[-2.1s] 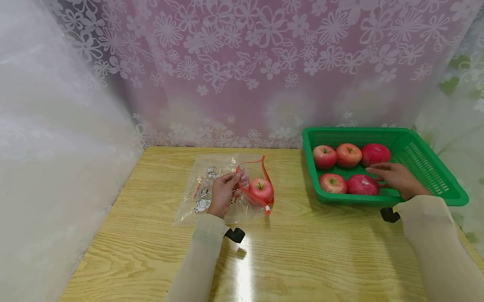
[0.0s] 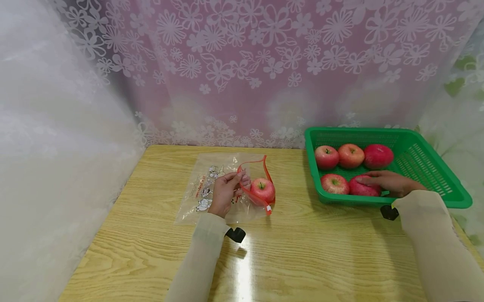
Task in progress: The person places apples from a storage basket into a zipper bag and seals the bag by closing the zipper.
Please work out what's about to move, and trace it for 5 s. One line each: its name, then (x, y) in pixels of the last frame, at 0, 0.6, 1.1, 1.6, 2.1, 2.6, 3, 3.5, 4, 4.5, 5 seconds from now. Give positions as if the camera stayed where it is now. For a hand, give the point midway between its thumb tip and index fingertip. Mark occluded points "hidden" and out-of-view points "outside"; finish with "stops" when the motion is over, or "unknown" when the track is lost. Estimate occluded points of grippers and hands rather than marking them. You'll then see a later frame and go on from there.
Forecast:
large pinkish-red apple: (365, 186) (365, 186) (365, 186) (365, 185) (365, 184) (367, 182) (368, 179) (366, 175) (363, 171) (360, 169) (352, 166)
right hand: (364, 178) (366, 178) (368, 177) (368, 175) (369, 174) (370, 171) (373, 168) (372, 162) (369, 157) (365, 156) (356, 152)

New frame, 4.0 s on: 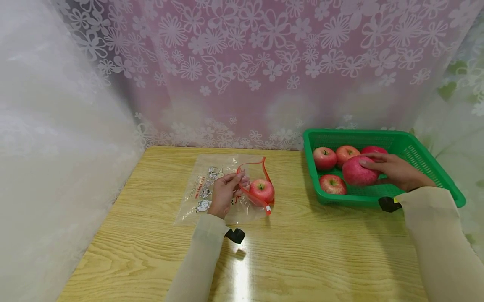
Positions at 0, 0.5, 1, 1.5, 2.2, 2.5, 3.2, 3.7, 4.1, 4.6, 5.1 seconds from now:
large pinkish-red apple: (361, 172) (358, 169) (350, 166) (339, 164) (319, 166) (307, 168) (293, 171) (283, 173) (276, 175) (270, 176) (266, 177)
right hand: (366, 158) (363, 157) (354, 153) (342, 153) (319, 153) (308, 155) (294, 158) (284, 161) (277, 163) (272, 165) (268, 166)

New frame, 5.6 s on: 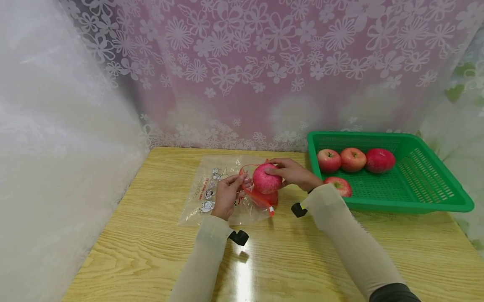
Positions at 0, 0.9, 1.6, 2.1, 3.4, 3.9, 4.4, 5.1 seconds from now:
right hand: (269, 168) (268, 168) (269, 167) (270, 166) (282, 162) (285, 166) (285, 173) (282, 188)

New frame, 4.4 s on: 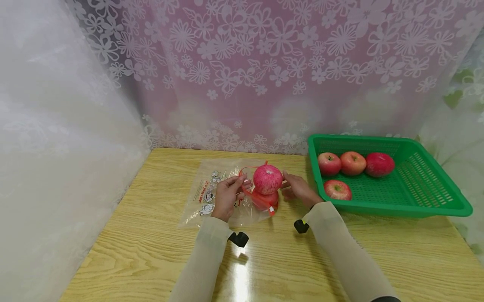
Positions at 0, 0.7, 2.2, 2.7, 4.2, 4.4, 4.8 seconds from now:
clear zipper bag with red seal: (229, 193) (229, 193) (229, 193) (230, 192) (240, 185) (240, 184) (243, 181)
large pinkish-red apple: (268, 180) (268, 180) (268, 180) (264, 179) (253, 185) (251, 184) (245, 183)
left hand: (250, 175) (249, 175) (249, 175) (246, 173) (238, 166) (237, 164) (235, 160)
right hand: (286, 175) (283, 190) (282, 193) (283, 191) (285, 174) (286, 171) (289, 163)

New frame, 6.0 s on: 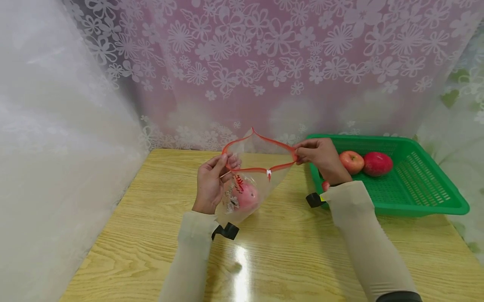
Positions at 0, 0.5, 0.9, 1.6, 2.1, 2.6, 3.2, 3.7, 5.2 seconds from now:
large pinkish-red apple: (245, 198) (246, 205) (244, 208) (242, 208) (240, 209) stops
right hand: (298, 150) (302, 151) (304, 152) (312, 149) (319, 149) (324, 150) (335, 155) (343, 161) (340, 176)

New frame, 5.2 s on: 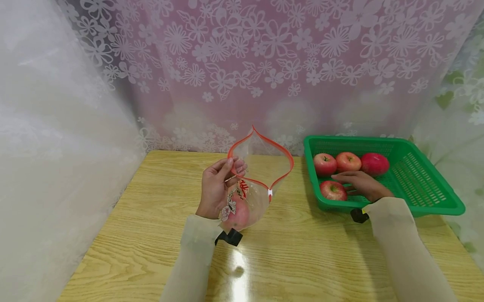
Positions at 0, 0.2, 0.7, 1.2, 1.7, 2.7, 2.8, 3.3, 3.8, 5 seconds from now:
red-yellow streaked apple: (334, 191) (334, 191) (334, 191) (333, 192) (333, 191) (333, 191) (333, 191) (334, 188) (334, 185) (337, 167)
right hand: (338, 177) (336, 179) (334, 183) (336, 185) (337, 186) (338, 183) (339, 182) (339, 179) (341, 174) (344, 155)

